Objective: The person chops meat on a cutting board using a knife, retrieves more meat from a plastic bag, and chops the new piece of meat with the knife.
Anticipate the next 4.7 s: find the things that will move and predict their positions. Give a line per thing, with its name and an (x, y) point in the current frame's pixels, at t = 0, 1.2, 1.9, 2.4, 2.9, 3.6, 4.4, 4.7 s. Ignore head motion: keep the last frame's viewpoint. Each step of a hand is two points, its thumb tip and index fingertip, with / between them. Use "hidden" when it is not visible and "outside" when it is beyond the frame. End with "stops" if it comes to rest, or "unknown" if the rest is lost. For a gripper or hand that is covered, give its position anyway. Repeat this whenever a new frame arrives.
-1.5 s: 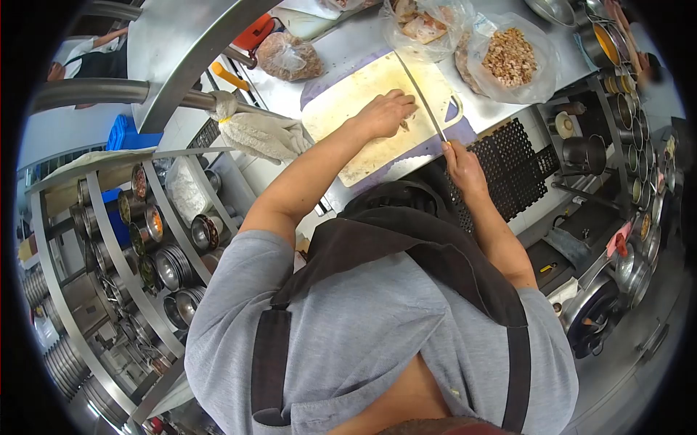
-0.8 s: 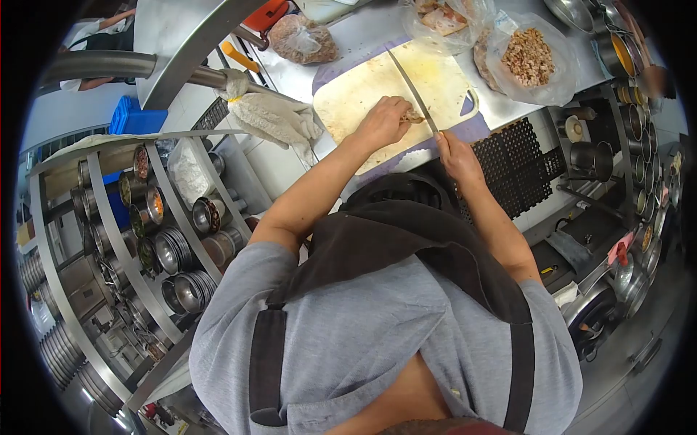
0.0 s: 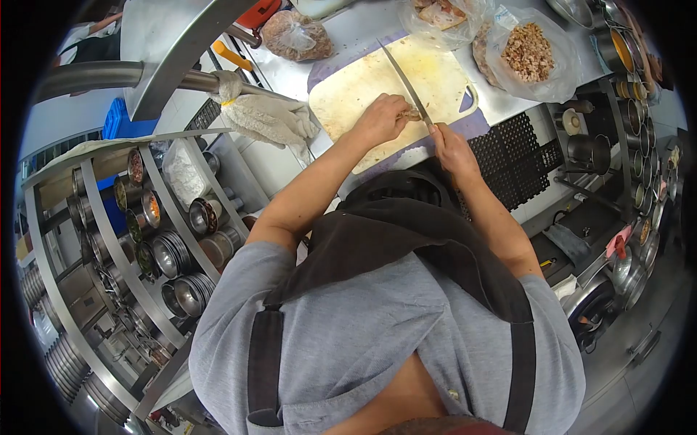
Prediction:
long knife with yellow handle: (417, 102) (404, 98) (402, 105) (407, 114) (398, 105) (392, 103) (393, 96) (389, 105)
left hand: (406, 119)/(407, 108) (408, 118)/(406, 111) (401, 119)/(399, 112) (397, 121)/(394, 113) (396, 118)/(395, 114) (387, 110)/(388, 107) stops
right hand: (432, 124)/(434, 130) (421, 117)/(424, 120) (418, 127)/(424, 128) (426, 133)/(430, 134) (414, 123)/(417, 121) (408, 120)/(414, 122) (406, 111)/(410, 112) (405, 124)/(411, 127)

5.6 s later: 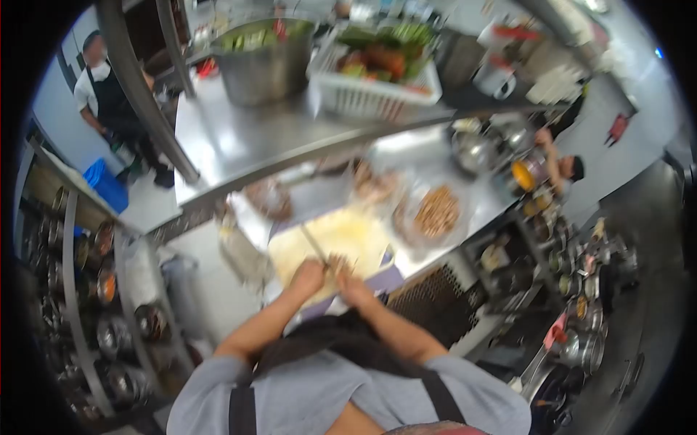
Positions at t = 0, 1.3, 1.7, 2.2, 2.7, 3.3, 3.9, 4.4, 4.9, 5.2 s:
long knife with yellow handle: (321, 253) (370, 296) (370, 297) (334, 298) (426, 256) (432, 257) (441, 249) (423, 248) (388, 250) (356, 263)
bunch of meat strips and bits: (338, 264) (329, 263) (340, 264) (387, 236) (437, 206) hidden hidden hidden hidden hidden
large slab of meat: hidden hidden hidden hidden hidden (385, 182) (374, 171) (372, 144) (349, 229) (343, 234)
left hand: (322, 269)/(321, 269) (306, 268)/(304, 261) (341, 256)/(337, 244) (326, 255)/(319, 243) (435, 195)/(436, 184) (371, 180)/(370, 175) (384, 183)/(390, 175) (365, 159)/(358, 157) (322, 231)/(315, 230) (320, 244)/(312, 245)
right hand: (337, 275)/(339, 264) (373, 315)/(375, 314) (369, 319)/(376, 304) (339, 314)/(342, 296) (417, 276)/(425, 261) (450, 285)/(451, 268) (459, 273)/(457, 255) (444, 276)/(443, 260) (409, 276)/(409, 259) (372, 284)/(370, 265)

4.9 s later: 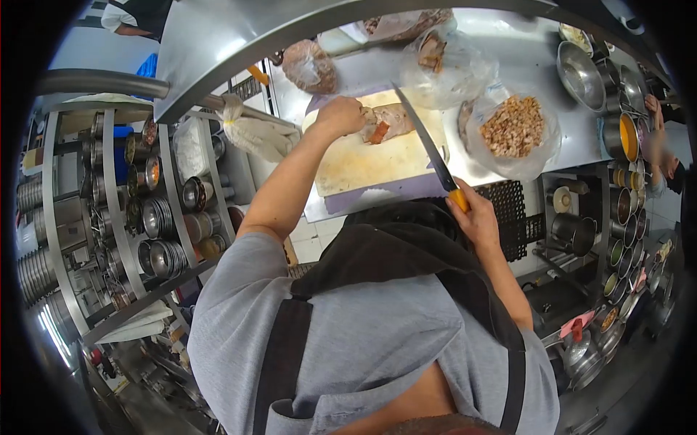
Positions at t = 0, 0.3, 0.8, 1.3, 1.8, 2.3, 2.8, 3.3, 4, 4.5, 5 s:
long knife with yellow handle: (435, 157) (394, 160) (397, 157) (423, 195) (426, 195) (420, 195) (423, 194) (424, 196) (414, 189) (407, 158) (399, 154)
large slab of meat: (393, 119) (385, 122) (384, 125) (398, 117) (400, 118) (389, 125) (400, 120) (394, 87) (444, 69) stops
square chunk of meat with brown rind: (368, 123) (361, 133) (332, 158) (323, 147) stops
small strip of meat: (379, 133) (376, 141) hidden hidden hidden (381, 160) (373, 163) (373, 163) (382, 164) (392, 149) (393, 150)
left hand: (360, 114)/(355, 112) (358, 128)/(350, 127) (330, 151)/(328, 141) (390, 129)/(388, 125) (395, 131)/(392, 126) (365, 161)/(375, 159) (376, 127)/(374, 117) (370, 93)/(370, 92) (369, 162)/(372, 159) (380, 142)/(381, 135) (383, 142)/(382, 139)
right hand: (450, 199)/(457, 178) (407, 191)/(411, 167) (403, 188)/(411, 167) (421, 226)/(435, 212) (423, 230)/(435, 217) (419, 230)/(431, 216) (421, 228)/(434, 216) (422, 232)/(433, 219) (413, 223)/(425, 208) (423, 186)/(424, 187) (414, 175)/(418, 173)

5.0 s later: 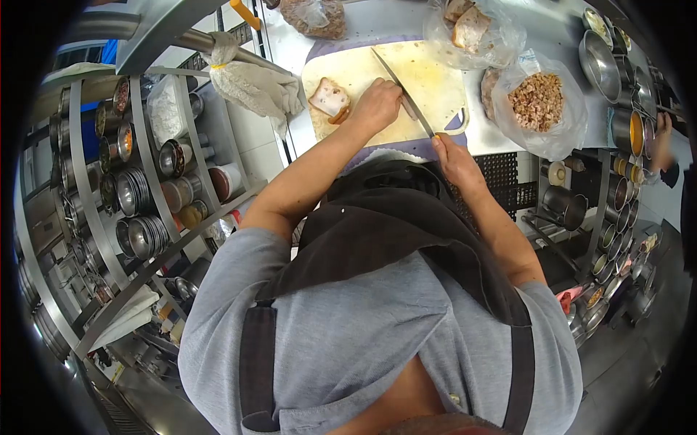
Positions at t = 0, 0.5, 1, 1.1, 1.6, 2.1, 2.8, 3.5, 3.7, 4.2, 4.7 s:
long knife with yellow handle: (418, 112) (404, 89) (411, 102) (406, 93) (412, 87) (448, 112) (432, 114) (421, 87) (424, 107) (407, 85) (411, 93)
small strip of meat: (408, 107) (404, 97) (406, 101) (404, 97) (402, 96) (427, 100) (417, 104) (415, 110) (414, 106) (404, 90) (414, 109)
left hand: (399, 97)/(397, 94) (396, 91)/(395, 89) (398, 91)/(397, 87) (395, 90)/(395, 86) (390, 89)/(396, 78) (420, 91)/(431, 86) (412, 109)/(412, 99) (411, 111)/(412, 100) (409, 109)/(409, 100) (402, 92)/(402, 87) (409, 109)/(409, 104)
right hand: (436, 137)/(437, 135) (418, 111)/(421, 112) (426, 128)/(428, 129) (420, 117)/(422, 120) (429, 114)/(430, 113) (459, 148)/(459, 146) (448, 147)/(449, 145) (435, 114)/(435, 115) (442, 134)/(442, 133) (419, 107)/(422, 109) (422, 118)/(424, 120)

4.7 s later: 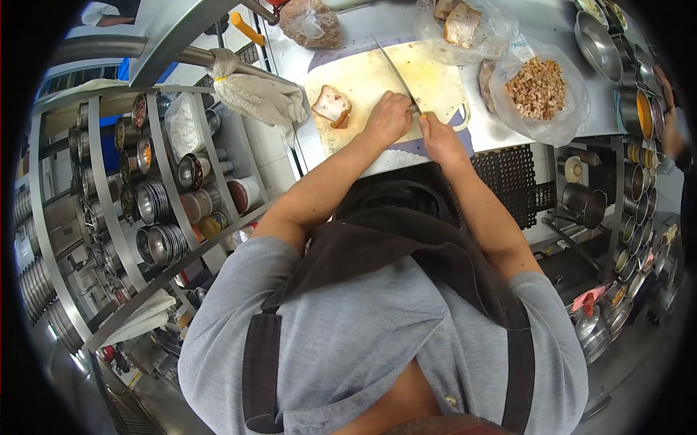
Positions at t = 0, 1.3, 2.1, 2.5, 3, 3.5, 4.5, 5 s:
long knife with yellow handle: (408, 92) (408, 91) (407, 107) (396, 93) (404, 112) (400, 99) (395, 124) (413, 106)
square chunk of meat with brown rind: (332, 105) (332, 105) (332, 105) (332, 105) (332, 105) (332, 105) (328, 103) (382, 93)
left hand: (408, 109)/(408, 104) (404, 117)/(403, 106) (403, 116)/(399, 111) (402, 120)/(400, 111) (396, 123)/(395, 115) (394, 122)/(396, 115) (343, 121)/(336, 113) (368, 110)/(371, 103)
right hand: (421, 116)/(424, 119) (422, 113)/(426, 114) (425, 131)/(427, 131) (412, 115)/(415, 116) (421, 136)/(424, 137) (415, 123)/(417, 124) (416, 144)/(417, 146) (429, 129)/(429, 136)

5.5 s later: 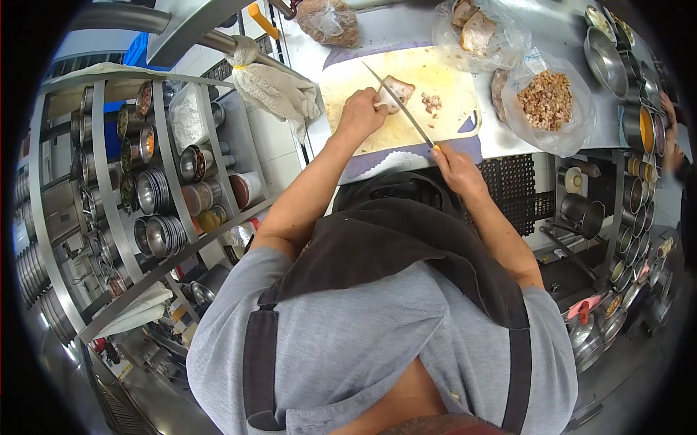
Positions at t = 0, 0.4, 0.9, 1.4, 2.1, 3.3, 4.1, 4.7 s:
long knife with yellow handle: (413, 121) (411, 126) (396, 114) (398, 118) (393, 112) (436, 113) (430, 117) (419, 96)
square chunk of meat with brown rind: (394, 95) (392, 98) (387, 94) (394, 98) (392, 93) (405, 96) (414, 112) (414, 112)
small pale half chunk of meat: hidden hidden (377, 107) (375, 109) (364, 112) (355, 112) stops
left hand: (383, 105)/(375, 98) (376, 112)/(371, 98) (372, 111)/(370, 94) (366, 106)/(364, 90) (357, 113)/(356, 103) (412, 116)/(414, 103) (408, 103)/(409, 98) (408, 106)/(406, 98)
right hand: (436, 148)/(438, 144) (437, 154)/(440, 151) (419, 133)/(424, 132) (420, 139)/(425, 141) (415, 131)/(420, 132) (453, 140)/(452, 142) (448, 144)/(452, 143) (435, 117)/(439, 120)

